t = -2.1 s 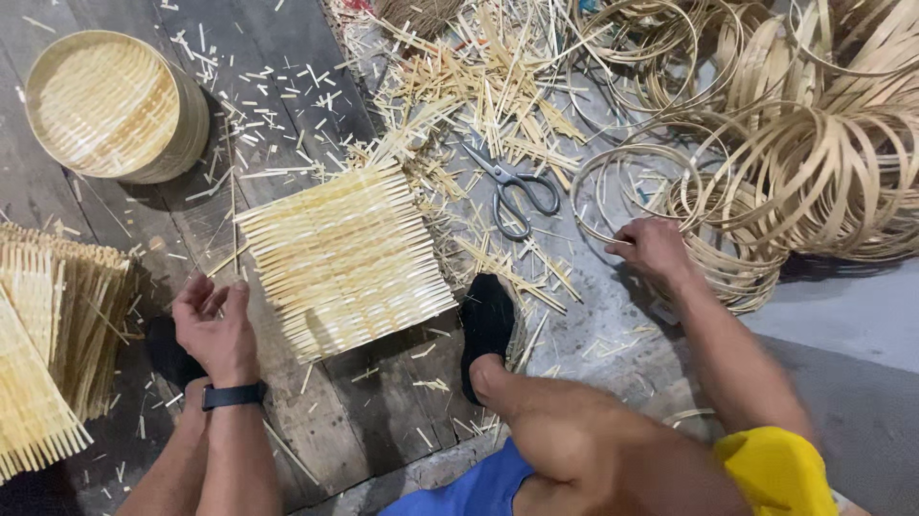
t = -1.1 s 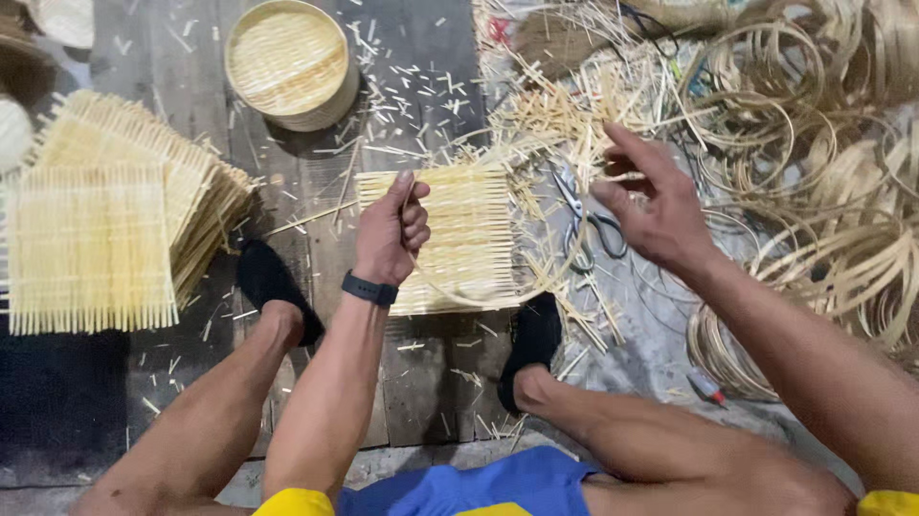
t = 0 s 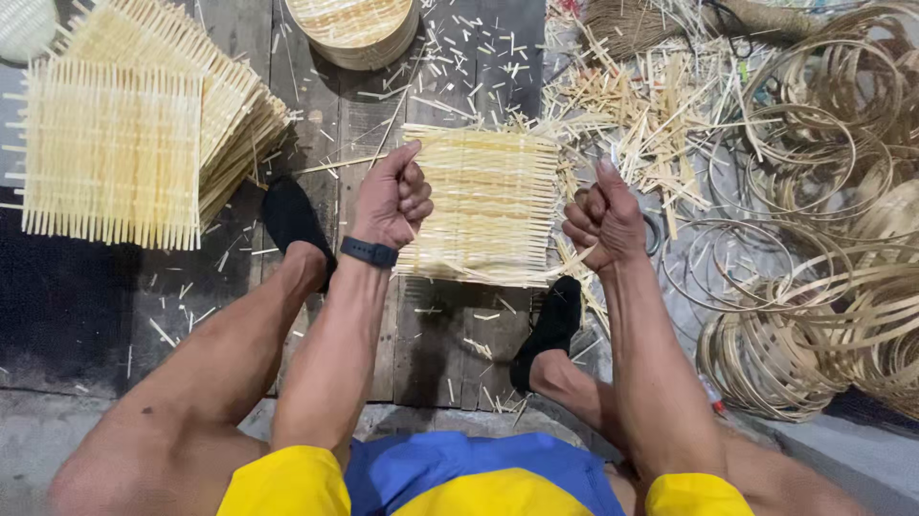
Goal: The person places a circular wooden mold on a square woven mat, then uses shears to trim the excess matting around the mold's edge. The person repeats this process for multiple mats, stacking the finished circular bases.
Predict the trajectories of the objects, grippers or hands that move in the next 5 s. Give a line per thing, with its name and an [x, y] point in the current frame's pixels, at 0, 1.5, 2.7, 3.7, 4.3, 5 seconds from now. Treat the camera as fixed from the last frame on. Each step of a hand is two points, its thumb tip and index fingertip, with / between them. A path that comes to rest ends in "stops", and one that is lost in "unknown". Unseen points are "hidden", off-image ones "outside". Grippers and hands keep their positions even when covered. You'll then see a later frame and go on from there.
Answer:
woven bamboo mat: [478, 205] [478, 205] [494, 190] [476, 202] [473, 211] [465, 215]
thin bamboo hoop: [495, 244] [477, 221] [491, 199] [476, 203] hidden hidden
large metal shears: [643, 218] [643, 218] [643, 218] [643, 218] [613, 207] [591, 245]
left hand: [414, 145]/[404, 177] [416, 216]/[407, 208] [484, 150]/[482, 149] [482, 156]/[463, 149] [420, 250]/[431, 226] [488, 254]/[477, 183]
right hand: [611, 159]/[609, 212] [535, 212]/[542, 207] [446, 261]/[449, 225] [588, 146]/[585, 155] [604, 240]/[630, 222] [574, 273]/[586, 287]

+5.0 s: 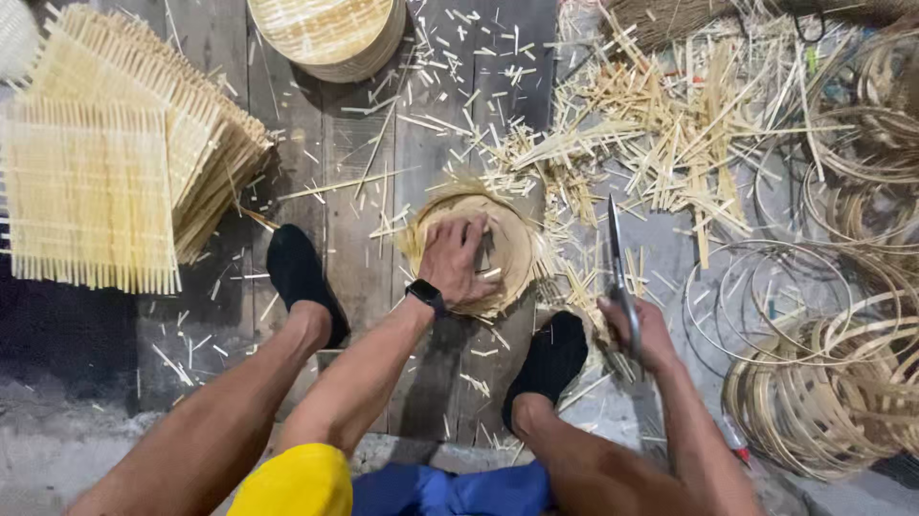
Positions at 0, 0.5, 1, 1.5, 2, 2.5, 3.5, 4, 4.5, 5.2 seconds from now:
woven bamboo mat: [471, 251] [475, 249] [488, 252] [491, 258] [488, 258] [493, 260] [484, 258] [477, 258] stops
round wooden mold: [472, 252] [478, 251] [490, 254] [494, 258] [491, 262] [494, 263] [483, 263] [477, 260] stops
large metal shears: [620, 280] [563, 274] [570, 255] [575, 246] [565, 242] [558, 233] [540, 236] [564, 244] [547, 238] [558, 245]
left hand: [496, 292]/[485, 215] [503, 276]/[479, 210] [498, 294]/[508, 226] [482, 307]/[523, 248] [522, 286]/[503, 229] [501, 308]/[526, 252] [500, 298]/[490, 228] [499, 302]/[494, 230] [464, 318]/[505, 255] [494, 296]/[499, 239]
right hand: [597, 311]/[610, 325] [545, 290]/[553, 314] [586, 275]/[603, 267] [590, 265]/[609, 252] [582, 268]/[606, 245] [573, 260]/[597, 234] [570, 242]/[582, 230] [585, 256]/[603, 254] [560, 260]/[587, 243] [580, 257]/[592, 244]

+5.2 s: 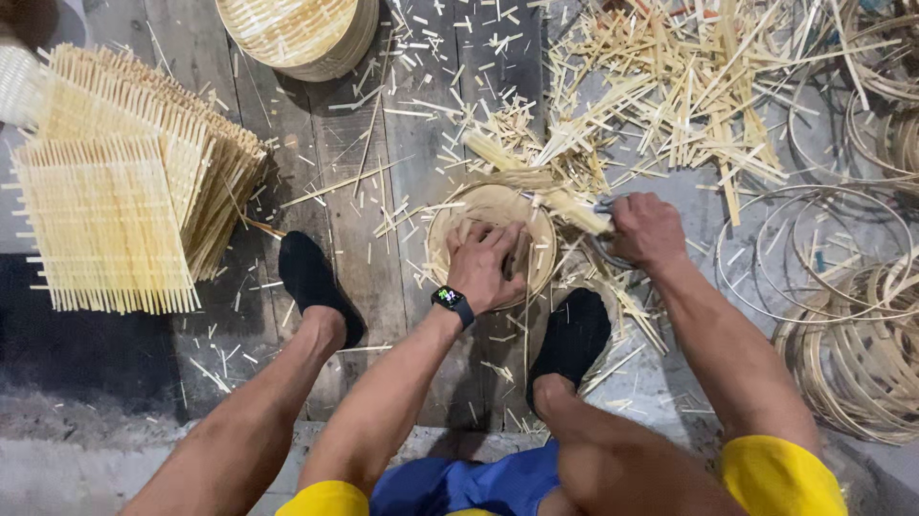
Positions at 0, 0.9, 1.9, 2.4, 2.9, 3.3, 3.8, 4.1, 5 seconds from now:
woven bamboo mat: [491, 247] [498, 254] [505, 258] [506, 262] [504, 263] [497, 251] [480, 232] [515, 219] [446, 233]
thin bamboo hoop: hidden hidden [505, 259] [506, 262] [505, 263] [498, 251] [484, 233] [518, 220] [447, 233]
round wooden mold: [491, 247] [498, 255] [505, 262] [506, 263] [505, 263] [498, 249] [494, 236] [528, 230] [639, 272]
large metal shears: [586, 218] [580, 217] [670, 188] stops
left hand: [518, 279]/[518, 220] [500, 309]/[531, 271] [516, 207]/[511, 200] [463, 195]/[459, 207] [450, 236]/[447, 236] [460, 285]/[470, 286] [449, 254]/[445, 234] [488, 244]/[488, 217] [381, 198]/[397, 210]
right hand: [612, 228]/[623, 214] [606, 236]/[619, 208] [561, 254]/[569, 244] [557, 260]/[564, 259] [558, 262]/[561, 271] [546, 277]/[548, 287] [530, 270]/[568, 219] [518, 254]/[545, 224] [691, 267]/[651, 224]

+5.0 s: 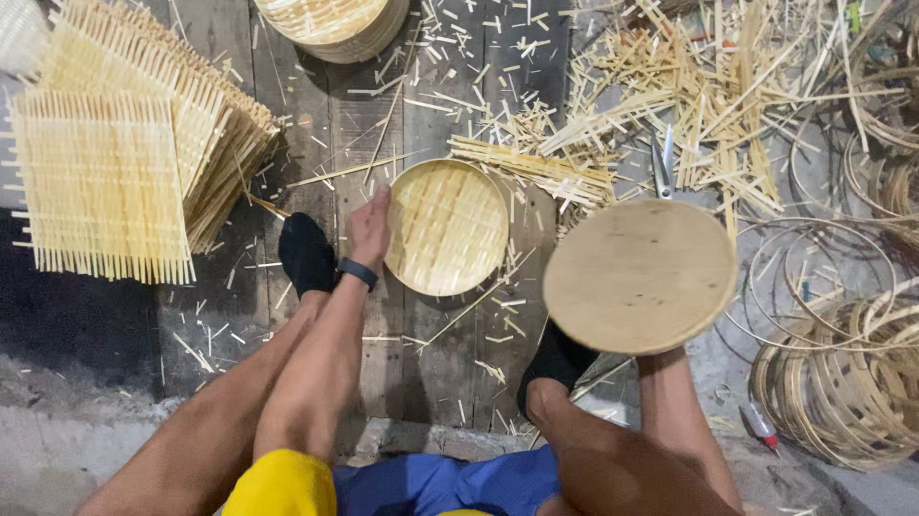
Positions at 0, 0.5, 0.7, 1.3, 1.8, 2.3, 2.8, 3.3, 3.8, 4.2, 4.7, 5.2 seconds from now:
woven bamboo mat: [445, 228] [433, 184] [416, 76] outside outside stops
thin bamboo hoop: [445, 228] [434, 184] [418, 77] outside stops
round wooden mold: [640, 277] [624, 280] [630, 288] [641, 296] [511, 248] [481, 234] [483, 235] hidden hidden hidden hidden hidden
woven bamboo mat: [101, 185] [101, 185] [101, 185] [101, 185] [101, 185] [91, 181] [310, 118] [473, 234] [494, 228] stops
thin bamboo hoop: hidden hidden hidden hidden hidden hidden hidden hidden [831, 276] [798, 271] [557, 244] [515, 252]
left hand: [381, 187]/[395, 200] [456, 254]/[467, 229] [409, 178]/[417, 153] [335, 47]/[346, 30] [464, 213]/[469, 214] [222, 200]/[148, 172] [351, 240]/[343, 204] [416, 236]/[387, 216] [419, 234]/[394, 217] [442, 176]/[441, 161] [427, 171]/[448, 193] [440, 190]/[421, 224]
right hand: [689, 276]/[650, 232] [682, 299]/[657, 244] [695, 286]/[664, 245] [714, 305]/[674, 269] [589, 218]/[546, 208] [529, 248]/[528, 246] [595, 233]/[564, 228] [537, 248]/[543, 231] [694, 289]/[731, 272] [738, 329]/[746, 326] [674, 235]/[688, 196] [619, 182]/[642, 232]

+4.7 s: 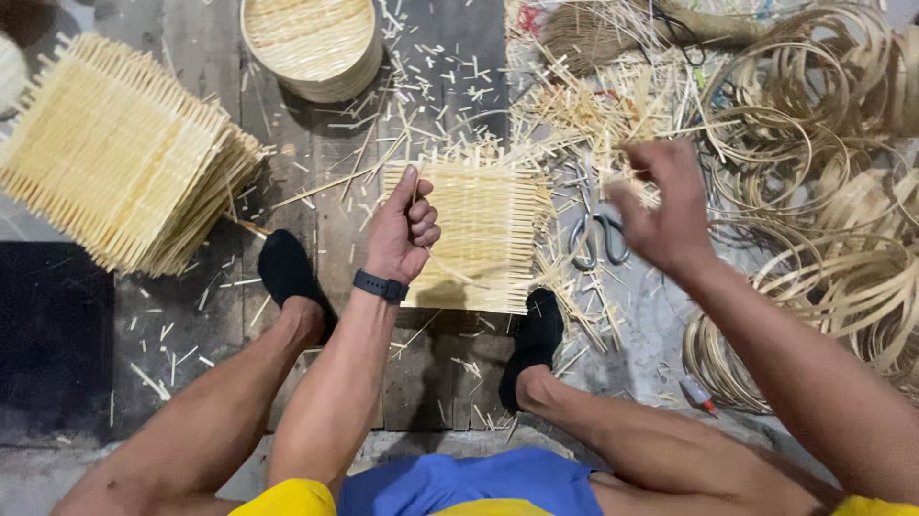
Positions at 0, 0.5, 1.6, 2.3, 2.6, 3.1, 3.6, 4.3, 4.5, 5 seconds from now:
woven bamboo mat: [465, 236] [465, 236] [465, 236] [465, 236] [465, 236] [465, 236] [465, 236] [460, 214] [456, 208] [451, 228]
thin bamboo hoop: [517, 222] [481, 240] [478, 250] [451, 234] [453, 226] [457, 229] [455, 235] [460, 223] [456, 227] [453, 237]
left hand: [408, 173]/[425, 192] [418, 190]/[403, 220] [390, 189]/[398, 223] [389, 227]/[384, 216] [393, 227]/[384, 219] [395, 233]/[386, 225] [394, 237]/[385, 231] [442, 171]/[442, 165] [440, 166]/[441, 165] [442, 168]/[432, 183]
right hand: [602, 184]/[605, 165] [556, 171]/[576, 207] [564, 173]/[559, 216] [506, 227]/[518, 219] [510, 220]/[521, 213] [511, 219]/[519, 213] [508, 222]/[515, 216] [421, 286]/[418, 241] [444, 249]/[442, 216] [472, 169]/[468, 185]

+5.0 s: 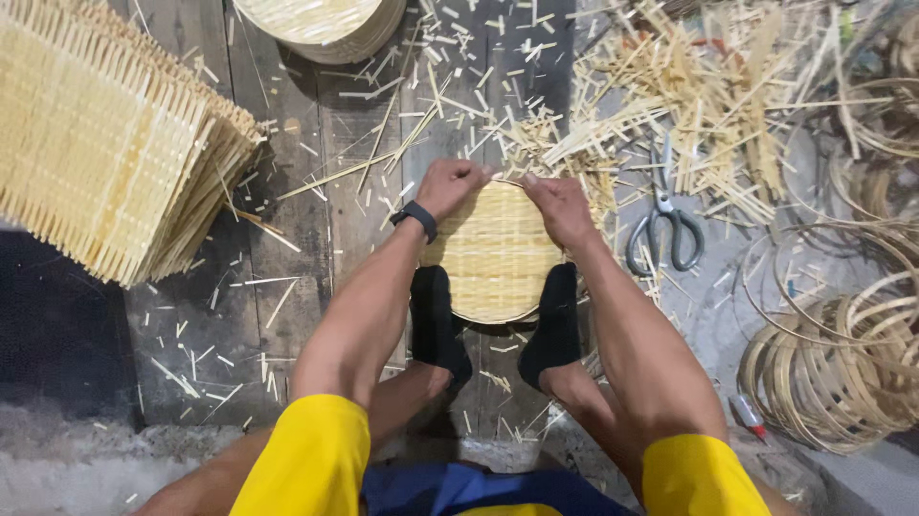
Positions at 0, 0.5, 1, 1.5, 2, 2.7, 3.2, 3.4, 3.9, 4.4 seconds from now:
round wooden mold: hidden hidden [500, 261] [449, 280] [459, 278] [484, 271] [487, 268] [491, 264] [503, 274] [501, 273]
large metal shears: [663, 209] [663, 209] [663, 209] [653, 228] [640, 231] [661, 284] [559, 261] [585, 251] [584, 273] [571, 246]
woven bamboo mat: [495, 249] [492, 255] [507, 262] [451, 287] [461, 281] [486, 274] [490, 270] [494, 267] [506, 278] [509, 279]
left hand: [489, 169]/[475, 183] [482, 169]/[465, 189] [508, 233]/[487, 207] [399, 320]/[412, 306] [475, 296]/[467, 250] [496, 299]/[512, 245] [523, 277]/[484, 233] [531, 291]/[504, 248] [539, 299]/[519, 256] [536, 307]/[524, 252]
right hand: [526, 178]/[519, 192] [533, 182]/[531, 208] [686, 189]/[697, 193] [636, 287]/[659, 271] [630, 272]/[655, 263] [632, 298]/[654, 303] [571, 294]/[595, 274] [592, 278]/[616, 267] [592, 301]/[624, 280] [591, 275]/[618, 251]

